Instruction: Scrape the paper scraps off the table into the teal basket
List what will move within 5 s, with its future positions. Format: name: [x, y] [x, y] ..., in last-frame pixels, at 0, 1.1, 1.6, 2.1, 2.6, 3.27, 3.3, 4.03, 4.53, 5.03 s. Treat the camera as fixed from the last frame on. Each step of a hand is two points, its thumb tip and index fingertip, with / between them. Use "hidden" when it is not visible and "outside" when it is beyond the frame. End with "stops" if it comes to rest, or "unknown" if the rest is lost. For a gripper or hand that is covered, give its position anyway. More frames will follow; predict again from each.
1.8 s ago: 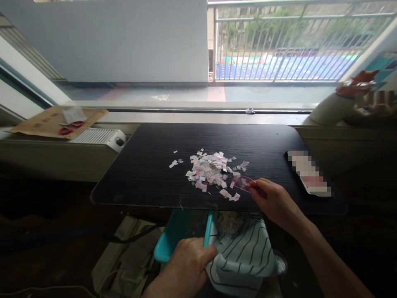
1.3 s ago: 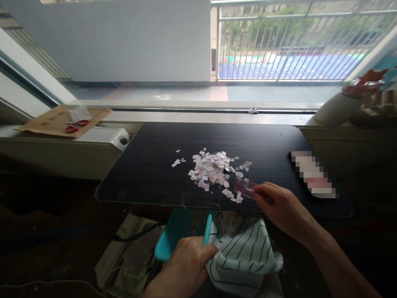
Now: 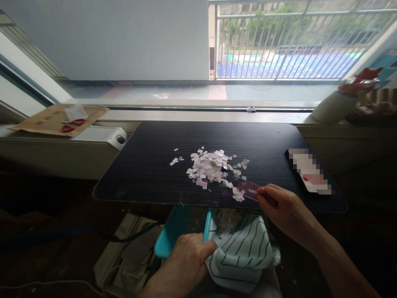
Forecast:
teal basket with striped cloth: [214, 243] [216, 245] [216, 246] [216, 246] [216, 246] [221, 248] [222, 248] [222, 244] [223, 242] [224, 240]
pink transparent protractor: [250, 190] [254, 189] [249, 193] [244, 190] [256, 194] [255, 190] stops
left hand: [207, 255]/[210, 263] [209, 257]/[211, 265] [208, 256]/[213, 264] [209, 256]/[213, 263] [210, 256]/[212, 264] [217, 259]/[217, 268] stops
right hand: [259, 196]/[259, 203] [261, 195]/[259, 199] [253, 198]/[253, 204] [252, 197]/[251, 201] [265, 201]/[263, 204] [265, 199]/[262, 202] [264, 197]/[261, 200] [265, 197]/[262, 199] [266, 200]/[260, 201] [267, 195]/[262, 197]

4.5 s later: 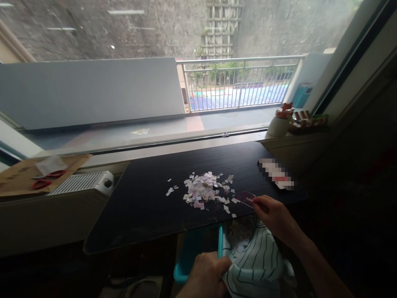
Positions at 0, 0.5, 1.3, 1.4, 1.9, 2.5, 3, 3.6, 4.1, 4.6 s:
pink transparent protractor: [246, 199] [245, 199] [250, 201] [249, 199] [246, 198] [241, 202] [243, 203] [246, 206] [249, 200] [254, 211]
right hand: [253, 204]/[250, 207] [253, 200]/[251, 203] [255, 204]/[253, 207] [257, 204]/[255, 206] [252, 201]/[250, 203] [247, 205]/[246, 207] [249, 206]/[248, 209] [252, 209]/[251, 212] [256, 204]/[254, 206] [261, 212]/[261, 218]

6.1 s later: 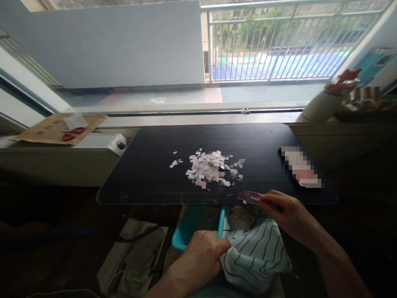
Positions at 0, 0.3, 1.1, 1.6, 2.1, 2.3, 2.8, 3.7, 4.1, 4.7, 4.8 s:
teal basket with striped cloth: [228, 244] [230, 246] [241, 247] [238, 247] [232, 246] [235, 247] [230, 246] [221, 242] stops
pink transparent protractor: [251, 198] [242, 193] [235, 201] [226, 202] [246, 195] [236, 200] [251, 198] [241, 184] [242, 182] [254, 187] [242, 185]
left hand: [223, 257]/[224, 260] [227, 259]/[225, 261] [230, 263]/[232, 262] [228, 263]/[228, 264] [224, 261]/[225, 264] [223, 260]/[226, 262] [223, 261]/[224, 264] [215, 261]/[216, 264] [217, 261]/[216, 264] [216, 259]/[218, 263] [217, 259]/[220, 262]
right hand: [260, 203]/[260, 209] [250, 198]/[248, 202] [245, 201]/[243, 207] [238, 202]/[234, 208] [257, 202]/[252, 202] [246, 202]/[242, 205] [261, 206]/[256, 207] [250, 188]/[250, 195] [249, 185]/[248, 192] [261, 194]/[260, 199] [251, 190]/[250, 196]

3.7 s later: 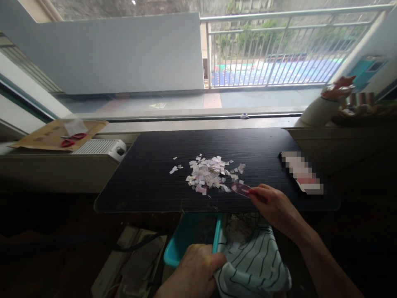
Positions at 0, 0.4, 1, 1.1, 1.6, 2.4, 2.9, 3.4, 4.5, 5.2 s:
teal basket with striped cloth: [223, 252] [224, 253] [225, 252] [225, 253] [224, 252] [224, 253] [225, 255] [226, 255] [237, 258] [238, 250]
pink transparent protractor: [243, 190] [244, 189] [256, 194] [244, 191] [244, 188] [243, 185] [246, 190] [248, 190] [264, 202] [256, 194]
left hand: [218, 273]/[218, 276] [220, 274]/[219, 277] [218, 270]/[221, 275] [219, 271]/[222, 274] [218, 270]/[219, 276] [218, 271]/[220, 274] [221, 274]/[222, 278] [221, 277]/[222, 281] [230, 286]/[232, 291] [229, 275]/[230, 276]
right hand: [252, 194]/[252, 202] [251, 192]/[250, 199] [264, 201]/[263, 206] [254, 197]/[252, 203] [251, 193]/[250, 200] [251, 189]/[250, 196] [255, 194]/[255, 202] [256, 194]/[257, 202] [270, 207]/[268, 211] [266, 199]/[263, 204]

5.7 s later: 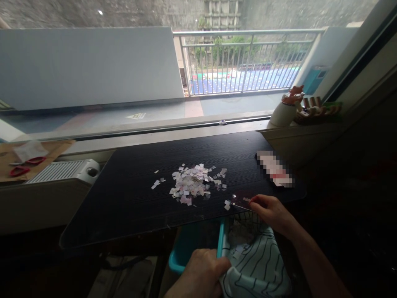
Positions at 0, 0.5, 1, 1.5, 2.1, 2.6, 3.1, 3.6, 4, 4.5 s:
teal basket with striped cloth: [227, 253] [226, 254] [225, 256] [236, 260] [253, 261] stops
pink transparent protractor: [243, 202] [240, 201] [238, 198] [243, 201] [243, 204] [247, 199] [247, 216] [245, 210] [244, 216] [245, 199]
left hand: [222, 280]/[225, 284] [220, 279]/[222, 284] [219, 280]/[222, 283] [226, 282]/[230, 285] [246, 288]/[243, 288] [248, 289]/[244, 288] [252, 289]/[246, 286] [249, 290]/[245, 288] [249, 292]/[245, 288] [247, 288]/[245, 287]
right hand: [250, 203]/[249, 209] [245, 203]/[245, 208] [246, 202]/[245, 207] [252, 204]/[249, 206] [253, 207]/[250, 210] [254, 200]/[251, 203] [258, 216]/[255, 220] [253, 213]/[251, 218] [255, 216]/[253, 222] [254, 203]/[251, 207]

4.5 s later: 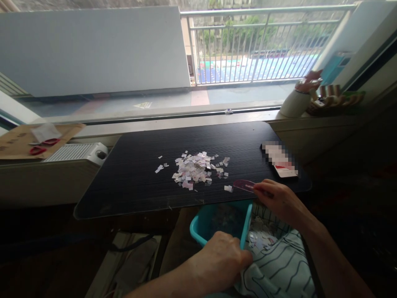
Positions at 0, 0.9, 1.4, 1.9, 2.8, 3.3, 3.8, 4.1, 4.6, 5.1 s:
teal basket with striped cloth: [249, 246] [240, 246] [238, 246] [239, 246] [238, 245] [239, 246] [238, 246] [237, 247] [239, 244] [216, 244]
pink transparent protractor: [246, 186] [246, 174] [246, 174] [246, 174] [246, 174] [246, 174] [246, 174] [246, 171] [242, 178] [239, 198]
left hand: [241, 267]/[239, 266] [231, 271]/[230, 269] [228, 271]/[227, 270] [229, 273]/[228, 271] [230, 271]/[228, 269] [230, 271]/[228, 269] [228, 269]/[228, 270] [227, 269]/[227, 269] [229, 269]/[229, 268] [211, 259]/[209, 263]
right hand: [254, 191]/[251, 195] [232, 189]/[229, 187] [230, 183]/[227, 184] [231, 179]/[230, 181] [233, 175]/[230, 176] [237, 173]/[233, 176] [244, 175]/[241, 176] [247, 172]/[245, 163] [241, 179]/[235, 180] [237, 198]/[230, 201]

